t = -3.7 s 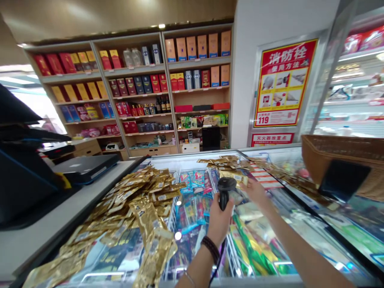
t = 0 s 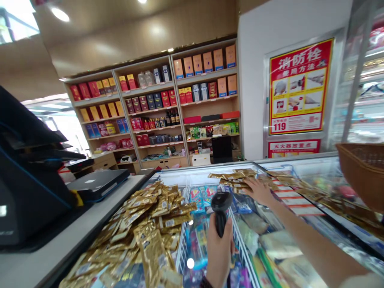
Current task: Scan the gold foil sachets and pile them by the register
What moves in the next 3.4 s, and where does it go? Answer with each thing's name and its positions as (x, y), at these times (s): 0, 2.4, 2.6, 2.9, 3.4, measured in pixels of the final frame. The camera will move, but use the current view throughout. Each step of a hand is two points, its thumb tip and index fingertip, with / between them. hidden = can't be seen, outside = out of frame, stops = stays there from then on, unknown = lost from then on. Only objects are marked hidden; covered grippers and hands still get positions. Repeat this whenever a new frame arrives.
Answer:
black handheld barcode scanner: (221, 210) hidden hidden (171, 208) (109, 225)
gold foil sachet: hidden (253, 195) (252, 199) (216, 201) (167, 205)
right hand: (243, 187)/(243, 182) (261, 203)/(264, 199) (260, 206)/(264, 201) unknown

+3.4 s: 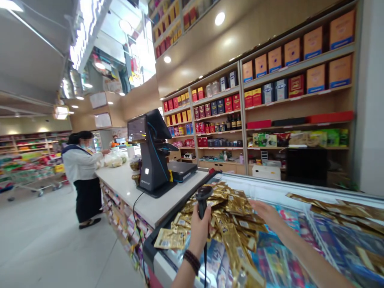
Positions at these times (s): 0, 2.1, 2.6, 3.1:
black handheld barcode scanner: (203, 199) hidden hidden (268, 214)
gold foil sachet: hidden outside outside (340, 236)
right hand: (246, 203)/(249, 205) outside outside (356, 245)/(366, 246)

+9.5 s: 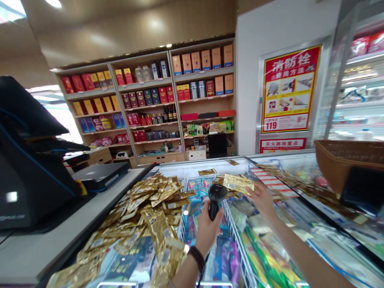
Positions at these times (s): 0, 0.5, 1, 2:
black handheld barcode scanner: (215, 198) (218, 200) (192, 200) (128, 202)
gold foil sachet: (239, 184) (239, 183) (226, 187) (159, 190)
right hand: (243, 185)/(248, 185) (242, 185)/(248, 184) (231, 187)/(236, 187) (218, 180)/(218, 177)

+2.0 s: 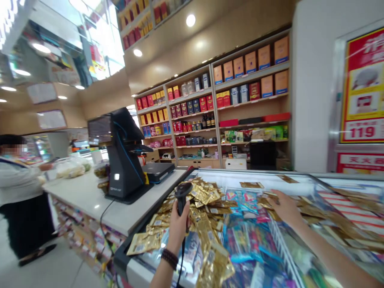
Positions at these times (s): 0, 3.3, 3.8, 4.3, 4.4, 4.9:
black handheld barcode scanner: (182, 196) (168, 204) (188, 195) (253, 198) (260, 202) (283, 221)
gold foil sachet: hidden hidden hidden hidden (355, 237) (317, 208)
left hand: (192, 198)/(186, 205) (176, 204)/(172, 211) (198, 198)/(192, 207) (269, 205)/(255, 211) (277, 208)/(262, 215) (300, 235)/(284, 230)

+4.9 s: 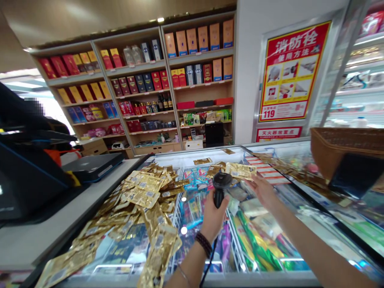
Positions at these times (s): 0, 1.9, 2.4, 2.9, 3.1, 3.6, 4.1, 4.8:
black handheld barcode scanner: (221, 186) (97, 200) (127, 191) (199, 177) (207, 180) (214, 185) (217, 187) (218, 189)
gold foil sachet: (241, 170) (143, 202) stops
left hand: (230, 194)/(222, 193) (107, 197)/(112, 206) (138, 190)/(137, 201) (210, 178)/(203, 186) (217, 181)/(210, 189) (223, 190)/(216, 188) (227, 193)/(219, 195) (228, 194)/(220, 196)
right hand: (246, 173)/(252, 175) (171, 169)/(175, 168) (224, 167)/(223, 167) (241, 179)/(240, 181) (244, 177)/(246, 181) unknown

